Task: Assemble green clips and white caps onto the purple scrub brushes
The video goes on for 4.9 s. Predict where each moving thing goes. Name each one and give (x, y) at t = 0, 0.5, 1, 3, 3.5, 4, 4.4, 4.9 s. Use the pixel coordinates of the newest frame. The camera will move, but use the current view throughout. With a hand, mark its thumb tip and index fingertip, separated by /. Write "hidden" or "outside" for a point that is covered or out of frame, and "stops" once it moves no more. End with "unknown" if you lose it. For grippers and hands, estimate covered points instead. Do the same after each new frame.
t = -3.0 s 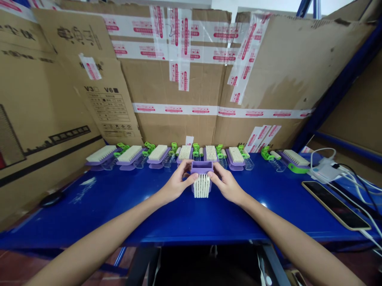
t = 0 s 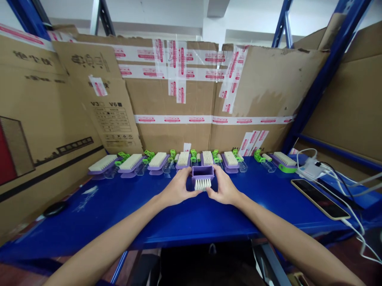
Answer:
purple scrub brush with white bristles: (203, 177) (203, 181) (201, 180) (190, 173) stops
green U-shaped end cap: (260, 159) (260, 159) (260, 159) (260, 159) (260, 164) (256, 166) (253, 169) (244, 170)
flat green clip with metal spring: (258, 153) (258, 153) (258, 153) (258, 153) hidden hidden hidden (246, 168)
clear plastic cover: (269, 167) (269, 167) (269, 167) hidden hidden hidden (275, 184) (267, 187)
left hand: (201, 190)/(197, 173) (199, 190)/(198, 174) (202, 190)/(199, 172) (189, 167)/(192, 168) (189, 167)/(192, 166) (189, 167)/(191, 166) (190, 167)/(191, 166) (187, 164)/(190, 162)
right hand: (204, 188)/(206, 167) (203, 191)/(205, 171) (205, 185)/(207, 164) (258, 159)/(260, 156) (260, 167)/(264, 159) unknown

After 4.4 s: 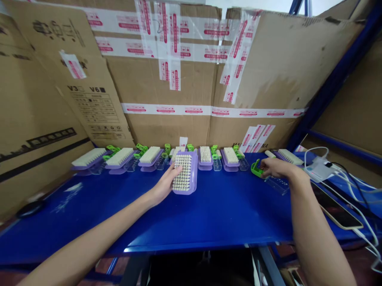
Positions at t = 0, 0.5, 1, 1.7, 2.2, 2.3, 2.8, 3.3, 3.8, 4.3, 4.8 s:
green U-shaped end cap: (257, 170) (247, 174) (220, 183) (228, 182) (227, 187) (227, 186) (227, 187) (219, 182) stops
flat green clip with metal spring: hidden (248, 167) (224, 180) (228, 176) (229, 183) (229, 183) (229, 184) (222, 179) stops
clear plastic cover: (278, 185) (269, 188) (241, 191) (246, 189) hidden hidden hidden hidden hidden hidden hidden
left hand: (183, 165)/(187, 163) (181, 162)/(185, 158) (178, 160)/(180, 159) (178, 160)/(180, 160) (178, 161)/(180, 160) (178, 161)/(180, 160) (178, 161)/(180, 159) (179, 160)/(179, 159) (181, 161)/(180, 160) stops
right hand: (262, 177)/(262, 172) (253, 180)/(253, 175) (228, 188)/(224, 183) (235, 187)/(233, 181) (235, 193)/(231, 184) (235, 193)/(231, 184) (238, 191)/(234, 180) (228, 187)/(225, 179) (226, 186)/(223, 179) stops

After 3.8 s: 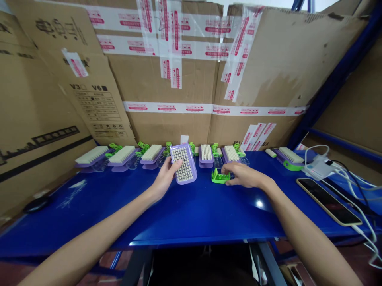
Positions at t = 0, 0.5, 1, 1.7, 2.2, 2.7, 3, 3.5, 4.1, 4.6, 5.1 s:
purple scrub brush with white bristles: (184, 164) (184, 164) (184, 164) (189, 167) (194, 169) (196, 173) (198, 172) (200, 178) (197, 175) (194, 172) (195, 173)
left hand: (182, 159)/(181, 158) (183, 158)/(181, 157) (184, 160)/(181, 158) (192, 170)/(184, 158) (196, 177)/(190, 159) (197, 183)/(193, 161) (196, 185)/(191, 162) (195, 188)/(197, 168) (197, 185)/(193, 162) (195, 178)/(190, 162) (195, 178)/(189, 160)
right hand: (226, 183)/(224, 176) (228, 182)/(224, 175) (226, 182)/(222, 175) (215, 178)/(213, 170) (206, 176)/(203, 164) (206, 179)/(200, 171) (206, 181)/(212, 166) (200, 191)/(204, 168) (208, 188)/(208, 159) (213, 184)/(214, 168) (214, 175)/(214, 172)

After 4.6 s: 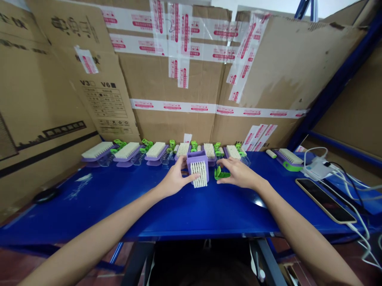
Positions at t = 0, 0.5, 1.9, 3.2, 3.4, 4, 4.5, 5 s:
flat green clip with metal spring: (222, 172) (221, 170) (224, 162) (233, 151) (238, 150) (246, 160) (257, 165) (254, 171)
left hand: (199, 174)/(194, 159) (199, 175)/(193, 157) (182, 160)/(181, 167) (182, 165)/(182, 167) (182, 157)/(181, 157) (196, 172)/(189, 154) (198, 176)/(191, 157) (199, 179)/(191, 158)
right hand: (216, 181)/(216, 166) (217, 172)/(216, 170) (223, 162)/(224, 162) (233, 151)/(231, 150) (235, 152)/(234, 151) (243, 158)/(247, 159) (254, 161)/(258, 162) (249, 168)/(257, 169)

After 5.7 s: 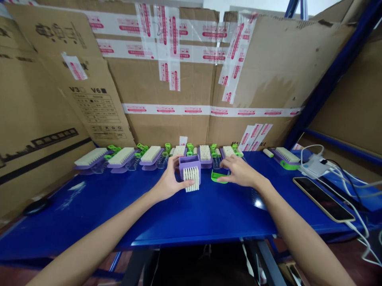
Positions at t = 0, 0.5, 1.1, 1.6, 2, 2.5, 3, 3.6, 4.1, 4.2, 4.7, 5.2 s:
purple scrub brush with white bristles: (190, 173) (190, 173) (184, 161) (183, 158) (184, 159) (185, 161) (188, 159) (190, 168) (192, 165) stops
green U-shaped end cap: (219, 177) (209, 171) (217, 156) (216, 159) (214, 161) (212, 162) (216, 161) (214, 166) (217, 167) stops
left hand: (194, 181)/(183, 158) (196, 181)/(187, 159) (180, 159)/(173, 154) (172, 152)/(178, 153) (173, 153)/(179, 153) (175, 153)/(179, 156) (178, 155)/(179, 152) (183, 164)/(188, 163) (191, 174)/(187, 161) (191, 174)/(186, 161) (193, 177)/(186, 162) (193, 176)/(185, 162)
right hand: (218, 178)/(223, 170) (206, 176)/(204, 168) (216, 160)/(224, 148) (216, 162)/(219, 145) (216, 163)/(214, 149) (211, 166)/(211, 151) (217, 161)/(211, 155) (204, 176)/(210, 154) (206, 175)/(210, 156) (205, 176)/(210, 156) (204, 177)/(208, 157) (203, 176)/(212, 157)

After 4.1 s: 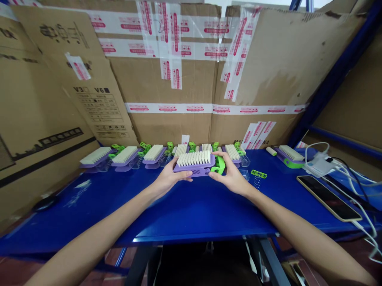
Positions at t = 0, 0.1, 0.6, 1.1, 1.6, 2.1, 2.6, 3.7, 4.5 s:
purple scrub brush with white bristles: (195, 164) (195, 164) (196, 165) (196, 164) (198, 166) (198, 167) stops
green U-shaped end cap: (219, 165) (219, 166) (218, 168) (219, 166) (221, 167) (220, 168) (219, 171) (216, 175) (216, 174)
left hand: (193, 173)/(189, 160) (193, 173)/(189, 159) (195, 175)/(189, 161) (196, 175)/(188, 160) (196, 175)/(190, 162) (195, 177)/(189, 162) (197, 179)/(191, 165) (197, 180)/(192, 165) (196, 176)/(191, 162)
right hand: (208, 173)/(212, 155) (207, 174)/(212, 155) (206, 175)/(210, 155) (205, 175)/(215, 155) (206, 174)/(212, 156) (207, 177)/(210, 158) (206, 181)/(208, 163) stops

